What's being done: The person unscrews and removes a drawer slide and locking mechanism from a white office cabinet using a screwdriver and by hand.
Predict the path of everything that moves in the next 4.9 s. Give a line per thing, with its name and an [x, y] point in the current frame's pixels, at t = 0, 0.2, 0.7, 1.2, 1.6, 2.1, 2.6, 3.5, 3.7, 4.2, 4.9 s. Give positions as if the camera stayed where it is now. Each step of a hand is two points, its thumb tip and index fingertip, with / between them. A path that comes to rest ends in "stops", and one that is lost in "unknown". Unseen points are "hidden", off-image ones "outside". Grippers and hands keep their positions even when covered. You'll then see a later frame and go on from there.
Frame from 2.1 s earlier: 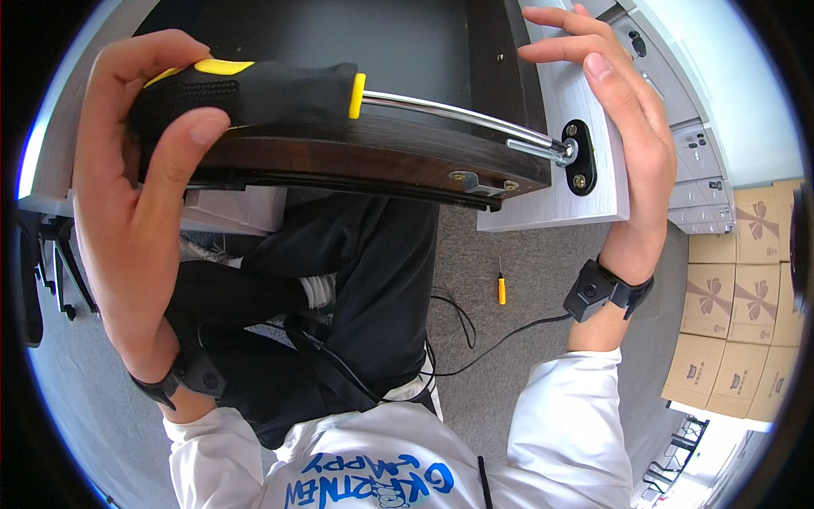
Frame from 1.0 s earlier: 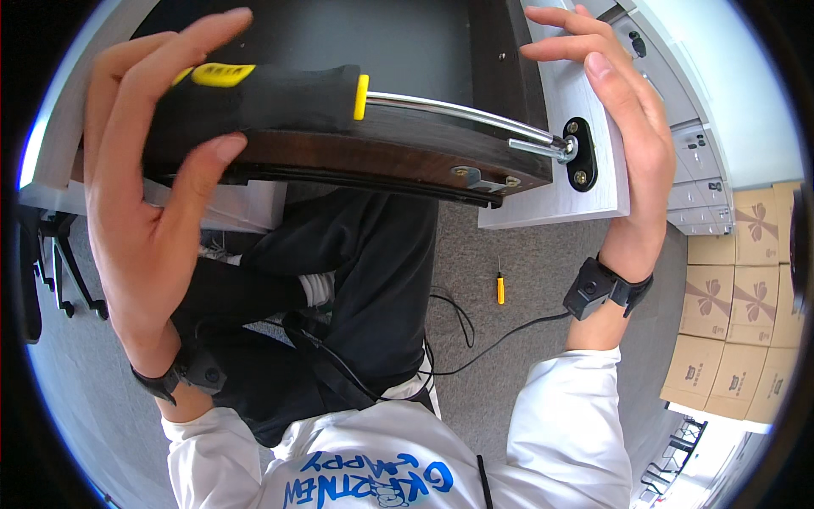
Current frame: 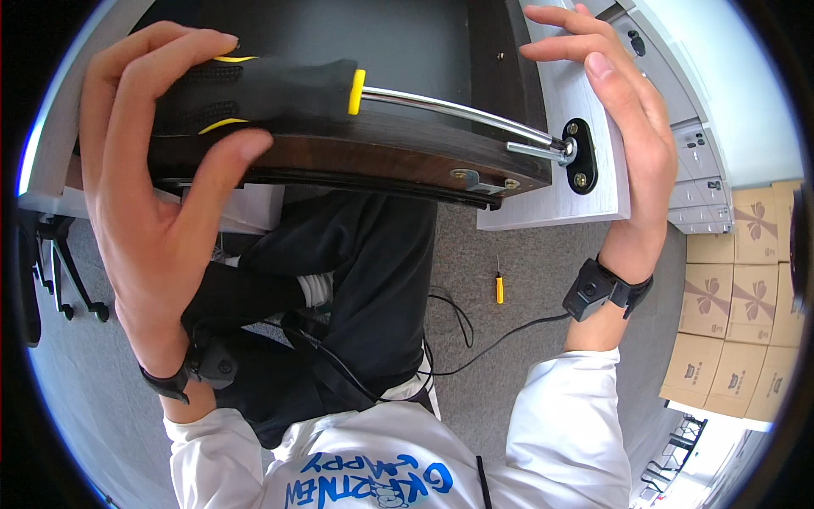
large black and yellow screwdriver: [299, 93] [292, 98] [291, 87] [301, 90] [304, 106] [305, 107] [277, 108] [269, 228] [250, 262] [278, 304] [241, 314]
small silver cam screw: [565, 148] [564, 145] [562, 144] [567, 148] [579, 152] [577, 154] [572, 126] [586, 166] hidden hidden hidden
left hand: [208, 122]/[221, 51] [197, 130]/[202, 61] [197, 123]/[202, 57] [196, 116]/[203, 51] [178, 154]/[170, 67] [187, 162]/[156, 72] [160, 164]/[152, 94] [154, 312]/[120, 219] [169, 339]/[127, 257] [216, 343]/[199, 290] [271, 328]/[236, 280]

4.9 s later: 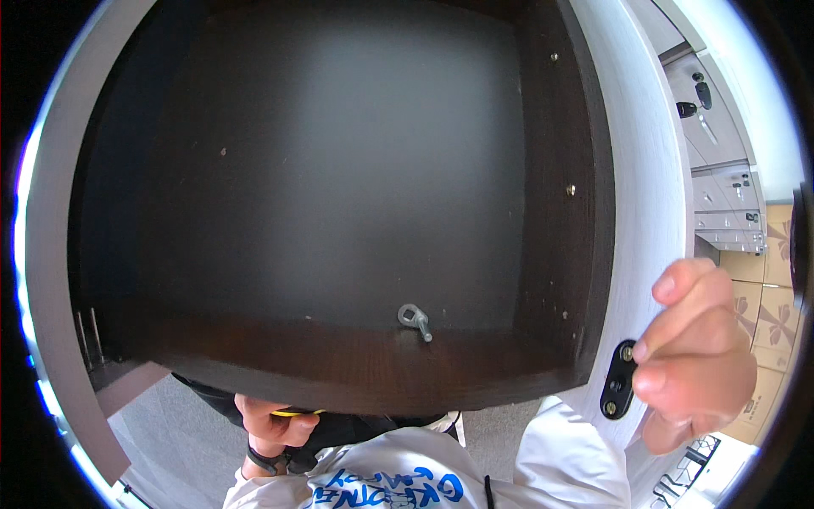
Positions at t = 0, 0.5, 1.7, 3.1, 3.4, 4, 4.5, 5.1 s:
large black and yellow screwdriver: [293, 412] [301, 432] [241, 443] [216, 447] [225, 450] [351, 499] [383, 448] [375, 422]
left hand: [321, 418]/[285, 386] [273, 461]/[229, 415] [222, 460]/[196, 426] [210, 463]/[190, 435] [211, 467]/[187, 438] outside/[228, 505] [271, 458]/outside [271, 464]/[208, 482]
right hand: [641, 371]/[636, 383] [616, 360]/[602, 358] [494, 248]/[471, 236] unknown

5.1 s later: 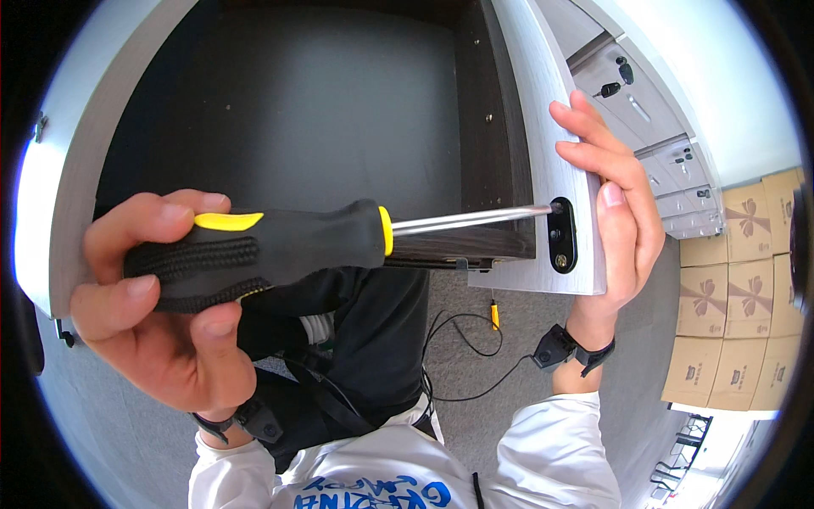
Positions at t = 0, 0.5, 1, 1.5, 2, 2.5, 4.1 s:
large black and yellow screwdriver: [328, 237] [325, 237] [328, 227] [333, 141] [349, 148] [341, 155] [364, 141]
left hand: [230, 313]/[169, 282] [219, 300]/[170, 277] [212, 281]/[164, 233] [241, 174]/[228, 90] [256, 186]/[244, 99] [259, 175]/[252, 110] [219, 178]/[214, 74]
right hand: [610, 195]/[560, 150] [608, 197]/[556, 153] [608, 197]/[556, 156] [608, 201]/[557, 155] [616, 204]/[562, 161] [614, 204]/[558, 162] [622, 207]/[568, 166]

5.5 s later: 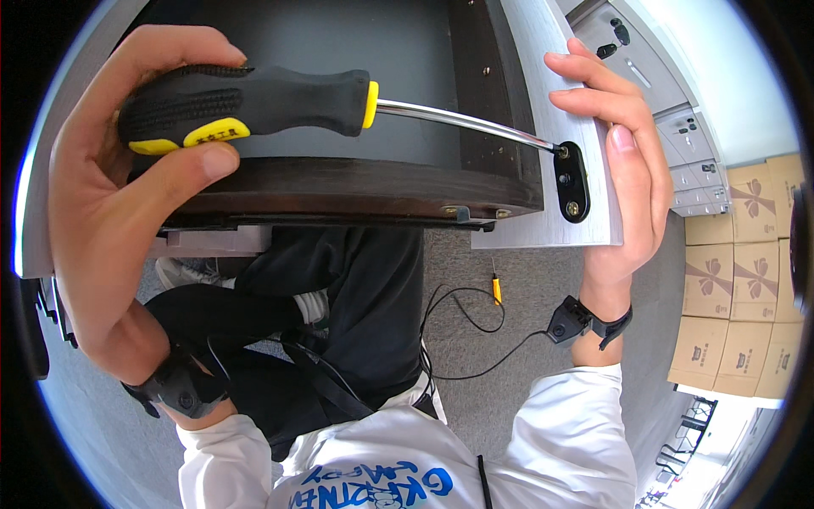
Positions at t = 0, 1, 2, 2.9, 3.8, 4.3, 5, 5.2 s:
large black and yellow screwdriver: [318, 99] [333, 67] [335, 66] [326, 76] [325, 75] [309, 82] [322, 83] [317, 83]
left hand: [212, 168]/[209, 71] [205, 104]/[204, 28] [202, 94]/[205, 32] [194, 115]/[188, 38] [193, 94]/[193, 56] [170, 111]/[174, 36] [197, 115]/[191, 42] [206, 119]/[198, 44]

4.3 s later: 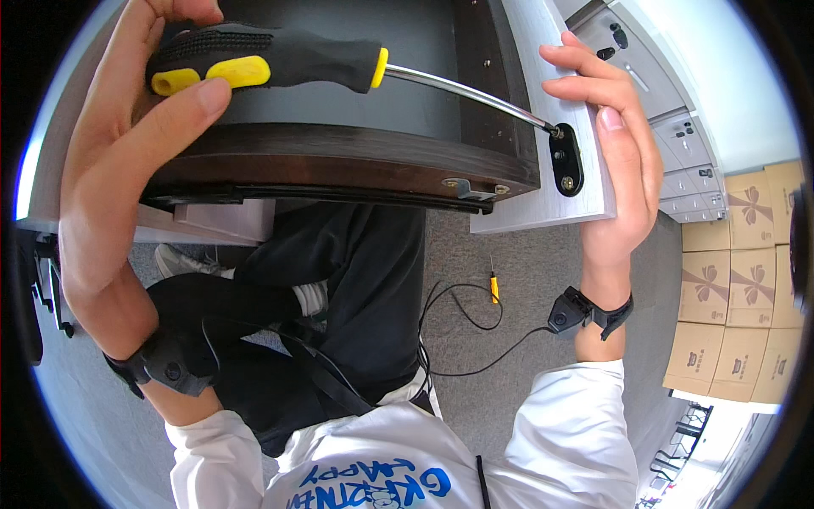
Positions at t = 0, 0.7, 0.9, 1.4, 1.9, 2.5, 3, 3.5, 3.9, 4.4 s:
large black and yellow screwdriver: [331, 61] [342, 63] [337, 62] [345, 68] [350, 47] [340, 52] [351, 59] [338, 60] stops
left hand: [198, 72]/[203, 9] [224, 80]/[218, 18] [231, 85]/[225, 20] [206, 61]/[217, 54] [214, 53]/[221, 33] [206, 94]/[203, 10] [200, 84]/[218, 42] [198, 74]/[207, 7] [192, 59]/[190, 42] [201, 46]/[203, 12]

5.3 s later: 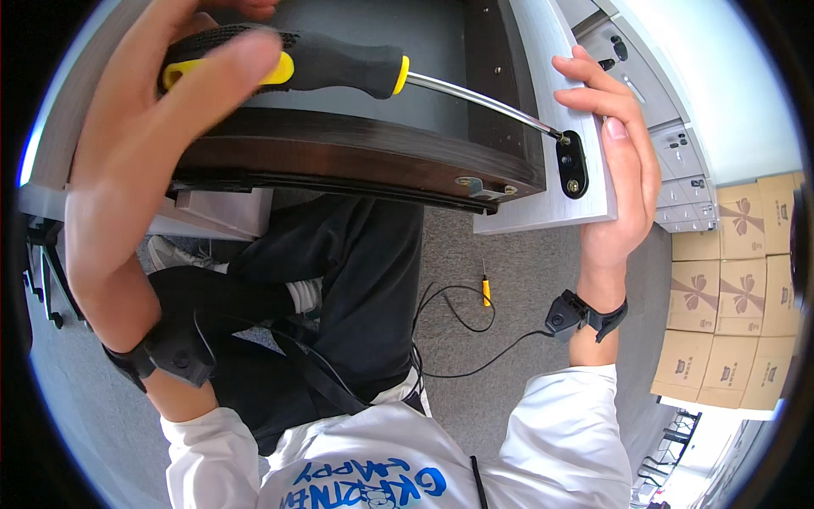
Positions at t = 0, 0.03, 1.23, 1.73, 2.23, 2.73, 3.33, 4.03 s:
large black and yellow screwdriver: [351, 66] [354, 67] [334, 78] [348, 49] [342, 59] [299, 139] [217, 378] [147, 401]
left hand: [235, 56]/[234, 10] [235, 62]/[236, 9] [212, 59]/[233, 41] [212, 56]/outside [181, 34]/[204, 12] [129, 184]/[152, 118] [112, 404]/[114, 338] [95, 408]/[103, 354]
right hand: [619, 130]/[564, 101] [619, 131]/[565, 101] [620, 131]/[563, 100] [618, 129]/[564, 100] [617, 127]/[564, 100] [615, 123]/[565, 93] [557, 126]/[573, 103] [581, 141]/[566, 127]

